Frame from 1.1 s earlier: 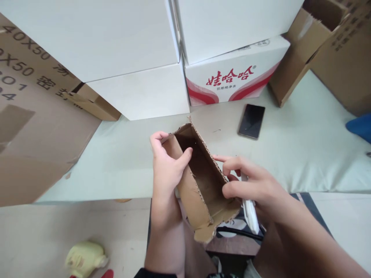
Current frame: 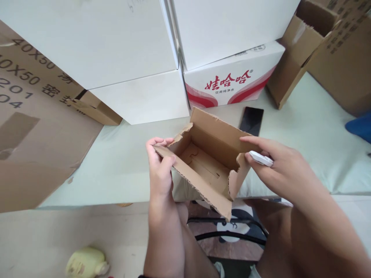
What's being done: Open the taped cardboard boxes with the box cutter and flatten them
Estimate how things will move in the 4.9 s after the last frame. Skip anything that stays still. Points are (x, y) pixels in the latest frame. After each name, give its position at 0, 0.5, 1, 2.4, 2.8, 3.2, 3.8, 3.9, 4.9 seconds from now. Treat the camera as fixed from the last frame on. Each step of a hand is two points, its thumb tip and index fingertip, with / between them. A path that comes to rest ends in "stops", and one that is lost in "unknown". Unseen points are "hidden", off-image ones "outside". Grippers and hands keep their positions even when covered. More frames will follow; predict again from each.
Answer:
white box cutter: (261, 158) (254, 160) (253, 162) (262, 170) (259, 183) (255, 185) (247, 187) (247, 188) (231, 189)
left hand: (172, 158)/(159, 144) (174, 148)/(167, 146) (174, 146)/(170, 148) (177, 147)/(171, 151) (180, 148)/(174, 147) (181, 147)/(175, 145) (184, 145)/(172, 136) (186, 146)/(178, 137) (174, 143)/(173, 136)
right hand: (250, 156)/(238, 142) (244, 155)/(239, 141) (243, 157)/(238, 142) (242, 162)/(229, 155) (235, 176)/(223, 167) (234, 176)/(220, 170) (233, 179)/(218, 175) (234, 181)/(219, 178) (219, 190)/(208, 166)

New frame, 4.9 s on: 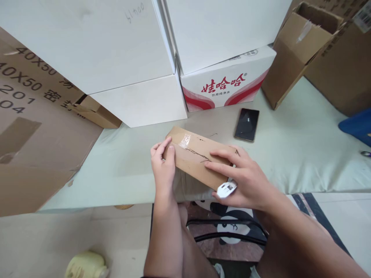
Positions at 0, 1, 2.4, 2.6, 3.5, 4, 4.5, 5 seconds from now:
small brown taped cardboard box: (200, 158) (211, 176) (214, 167) (214, 166) (210, 165) stops
white box cutter: (227, 188) (259, 139) (255, 144) (254, 144) (264, 171) (261, 169) (253, 173) (255, 174)
left hand: (171, 145)/(171, 138) (165, 155)/(172, 146) (170, 147)/(178, 154) (175, 152)/(180, 144) (190, 159)/(189, 151) stops
right hand: (215, 190)/(204, 166) (247, 142)/(225, 148) (236, 143)/(235, 135) (237, 143)/(235, 134) (235, 166)/(233, 169) (235, 171)/(233, 168) (233, 172)/(228, 171) (232, 173)/(228, 173)

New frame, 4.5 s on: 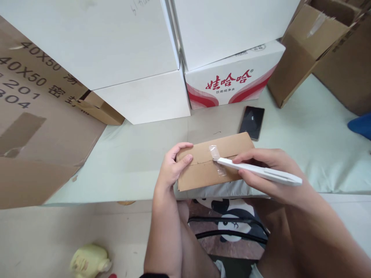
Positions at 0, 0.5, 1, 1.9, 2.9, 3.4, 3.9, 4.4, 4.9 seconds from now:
small brown taped cardboard box: (214, 161) (215, 161) (215, 161) (215, 161) (221, 165) (217, 157) (216, 166) (220, 166) (224, 167)
left hand: (194, 155)/(192, 148) (194, 155)/(192, 148) (194, 154)/(192, 147) (194, 155)/(192, 148) (195, 171)/(191, 146) (178, 145)/(173, 154) (172, 153)/(195, 162) (178, 155)/(199, 168) (180, 161)/(205, 166)

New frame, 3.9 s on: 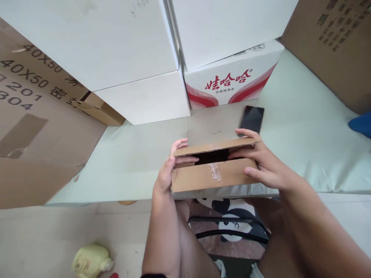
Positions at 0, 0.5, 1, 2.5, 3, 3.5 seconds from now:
small brown taped cardboard box: (215, 165) (219, 166) (223, 166) (227, 161) (213, 162) (210, 158)
left hand: (171, 153)/(195, 161) (177, 155)/(198, 168) (179, 161)/(204, 166) (168, 153)/(181, 148) (138, 168)/(155, 155) (136, 165)/(154, 154)
right hand: (239, 170)/(228, 160) (260, 153)/(238, 157) (266, 149)/(242, 157) (300, 141)/(273, 139) unknown

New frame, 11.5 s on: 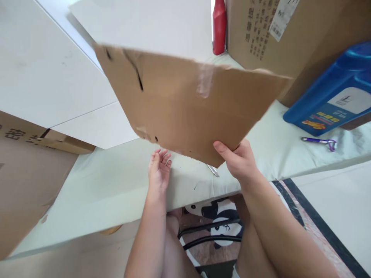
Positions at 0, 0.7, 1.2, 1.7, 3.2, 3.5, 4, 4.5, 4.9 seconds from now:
small brown taped cardboard box: (188, 104) (291, 75) (229, 96) (234, 90) (228, 73) (228, 73) (228, 73) hidden hidden
left hand: (158, 150)/(157, 151) (184, 151)/(183, 152) (227, 152)/(214, 159) (260, 125)/(247, 136) (158, 156)/(165, 170) (140, 161)/(145, 174) (88, 188)/(93, 199) (64, 215)/(63, 222) (65, 215)/(63, 221)
right hand: (214, 141)/(208, 139) (264, 122)/(262, 119) (240, 131)/(239, 118) unknown

